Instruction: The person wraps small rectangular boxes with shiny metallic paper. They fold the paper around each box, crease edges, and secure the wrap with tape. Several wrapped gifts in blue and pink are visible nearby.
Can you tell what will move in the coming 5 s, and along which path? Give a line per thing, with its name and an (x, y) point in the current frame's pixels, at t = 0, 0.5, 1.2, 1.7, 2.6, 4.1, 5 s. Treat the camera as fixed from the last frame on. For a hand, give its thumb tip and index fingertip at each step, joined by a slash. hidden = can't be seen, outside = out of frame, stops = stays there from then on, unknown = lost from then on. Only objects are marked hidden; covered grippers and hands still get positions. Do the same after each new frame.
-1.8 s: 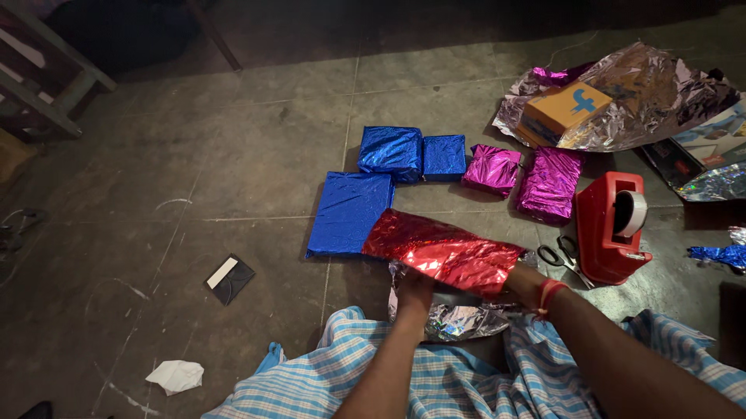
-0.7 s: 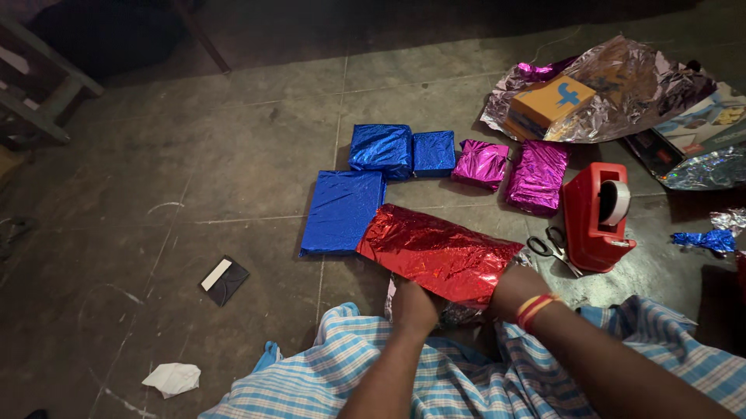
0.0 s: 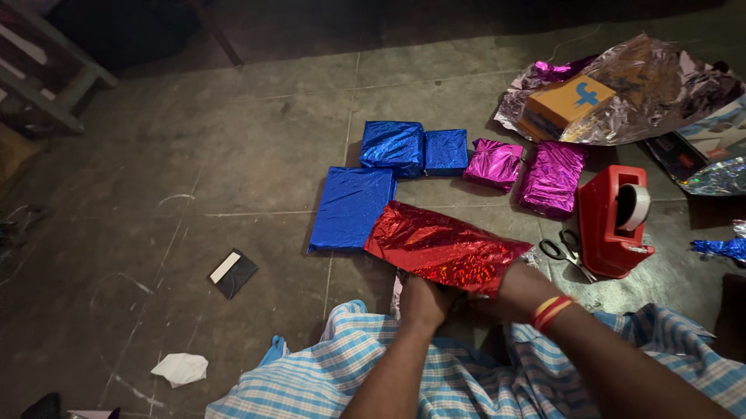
red metallic wrapping paper: (449, 250) (450, 247) (450, 248) (453, 246) (449, 239) (457, 254) (462, 263)
left hand: (461, 284)/(446, 263) (442, 298)/(442, 275) (369, 254)/(370, 250) (485, 317)/(474, 272) (485, 325)/(472, 273) (415, 254)/(409, 269) (399, 272)/(392, 278)
right hand: (478, 305)/(465, 287) (489, 277)/(478, 264) (494, 278)/(487, 262) (484, 275)/(477, 261) (454, 196)/(455, 153) (477, 303)/(475, 299) (507, 226)/(540, 218)

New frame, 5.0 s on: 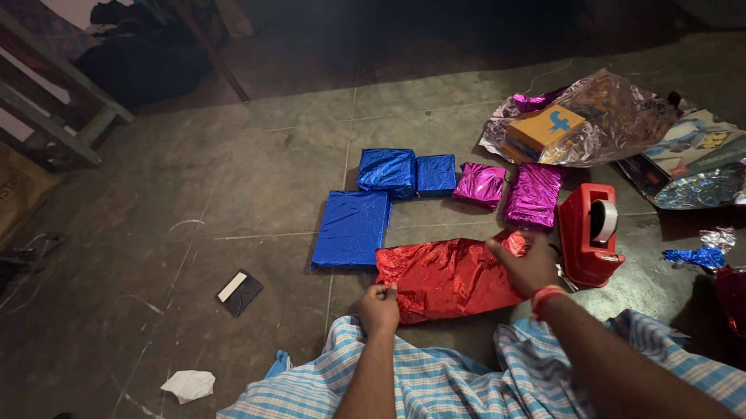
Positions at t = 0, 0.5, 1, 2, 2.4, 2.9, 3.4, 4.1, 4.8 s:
left hand: (394, 286)/(388, 292) (411, 273)/(386, 257) (431, 288)/(437, 278) (436, 290)/(437, 281) (431, 287)/(415, 271) (439, 272)/(424, 250) (430, 286)/(439, 269) (430, 283)/(432, 280) (454, 288)/(420, 234)
right hand: (491, 241)/(521, 234) (511, 245)/(532, 224) (467, 288)/(446, 262) (464, 288)/(467, 280) (463, 282)/(465, 266) (460, 266)/(467, 260) (459, 299)/(447, 266) (465, 282)/(457, 270) (461, 261)/(460, 253)

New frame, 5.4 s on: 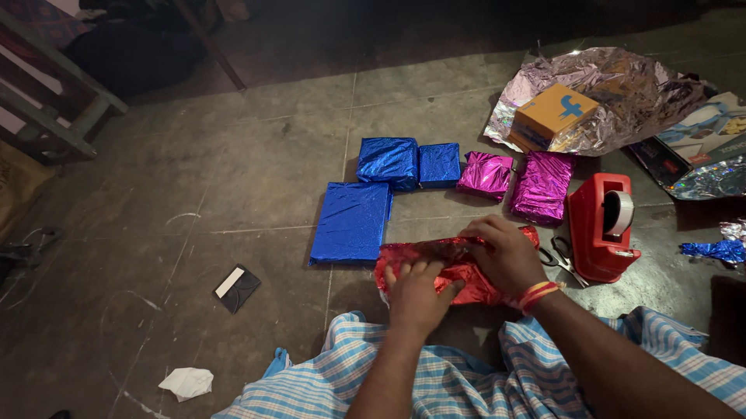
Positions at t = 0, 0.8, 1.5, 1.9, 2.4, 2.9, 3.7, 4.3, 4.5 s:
red metallic wrapping paper: (457, 268) (458, 281) (455, 283) (443, 288) (444, 288) (442, 279) (446, 282) stops
left hand: (461, 283)/(441, 262) (458, 318)/(461, 306) (450, 290)/(452, 272) (469, 326)/(445, 303) (439, 309)/(420, 291) (440, 305)/(429, 302) (433, 272)/(387, 252) (433, 278)/(436, 269) (433, 279)/(439, 269)
right hand: (469, 248)/(465, 235) (464, 249)/(460, 236) (462, 270)/(454, 259) (468, 308)/(471, 303) (476, 323)/(470, 322) (479, 302)/(473, 301) (474, 285)/(458, 270) (469, 287)/(468, 280) (465, 312)/(466, 283)

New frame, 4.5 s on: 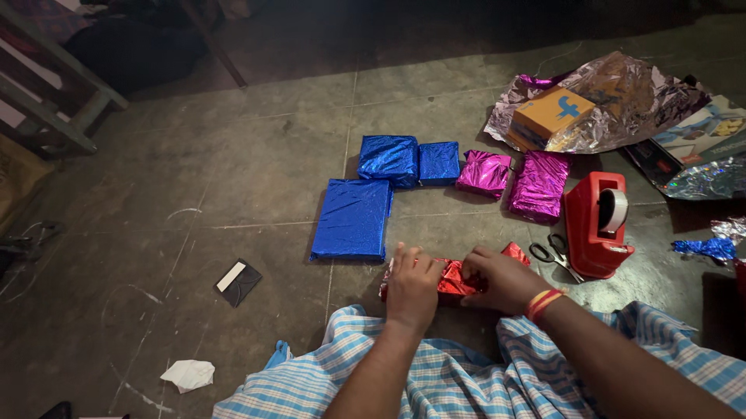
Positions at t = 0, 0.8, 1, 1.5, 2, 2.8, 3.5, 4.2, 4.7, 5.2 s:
red metallic wrapping paper: (452, 279) (460, 277) (463, 273) (456, 266) (466, 266) (454, 259) (456, 257) (455, 259) (443, 252) (443, 252)
strip of clear tape: hidden hidden hidden hidden hidden hidden (615, 258) (497, 261) (447, 259) hidden
left hand: (436, 272)/(442, 263) (440, 293)/(443, 268) (439, 294)/(440, 270) (457, 295)/(443, 262) (448, 284)/(441, 270) (441, 276)/(435, 265) (438, 275)/(433, 266) (442, 276)/(436, 268) (447, 286)/(436, 262) (445, 287)/(434, 263)
right hand: (466, 304)/(467, 277) (494, 272)/(485, 258) (513, 256)/(507, 248) (480, 278)/(475, 266) (589, 217)/(617, 213) (622, 232)/(626, 239) (615, 267)/(614, 278) (507, 264)/(502, 260) (447, 256)/(466, 244) (444, 259)/(468, 248)

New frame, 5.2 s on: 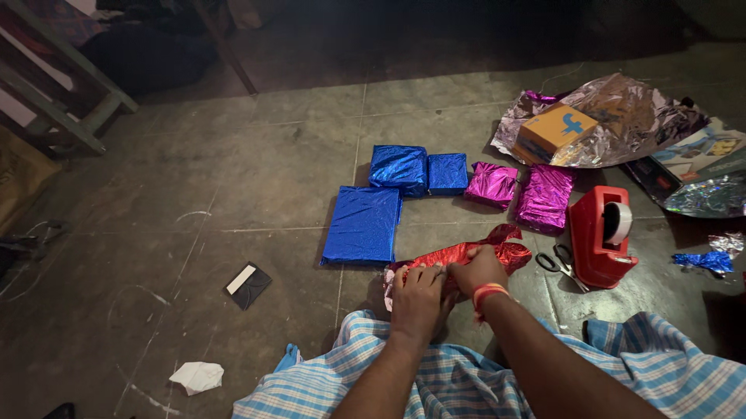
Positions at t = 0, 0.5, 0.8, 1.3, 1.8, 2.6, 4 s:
left hand: (456, 294)/(445, 270) (463, 301)/(449, 262) (456, 298)/(448, 261) (452, 299)/(450, 261) (461, 298)/(441, 253) (435, 262)/(407, 264) (431, 261)/(429, 264)
right hand: (452, 266)/(476, 257) (456, 268)/(466, 277) (457, 270)/(470, 286) (457, 301)/(465, 268) (499, 282)/(502, 262) (507, 254)/(516, 260) (485, 277)/(476, 284)

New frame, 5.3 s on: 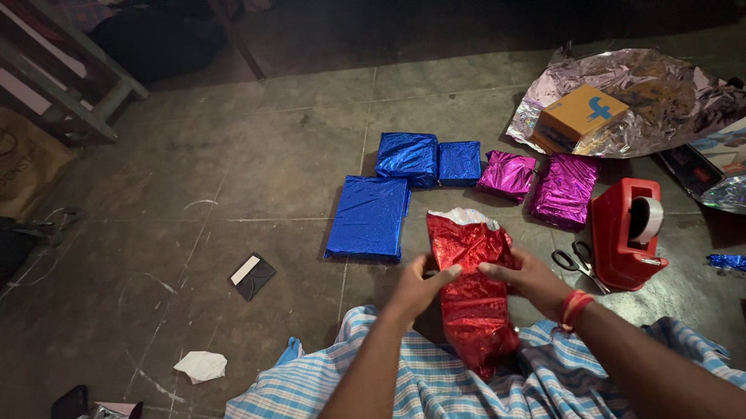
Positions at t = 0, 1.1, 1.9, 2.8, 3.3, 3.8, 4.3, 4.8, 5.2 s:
red metallic wrapping paper: (472, 289) (473, 291) (482, 326) (457, 248) (459, 245) (454, 242) stops
left hand: (458, 269)/(447, 258) (400, 243)/(401, 240) (463, 307)/(466, 264) (443, 285)/(435, 281) (465, 315)/(448, 283) (455, 315)/(458, 288) (442, 286)/(452, 276) (448, 282)/(447, 285) (466, 298)/(456, 280)
right hand: (486, 267)/(479, 261) (481, 303)/(479, 263) (502, 332)/(479, 290) (478, 326)/(457, 286) (499, 314)/(466, 287) (483, 293)/(468, 282) (477, 284)/(466, 279) (467, 297)/(461, 278) (478, 292)/(470, 274)

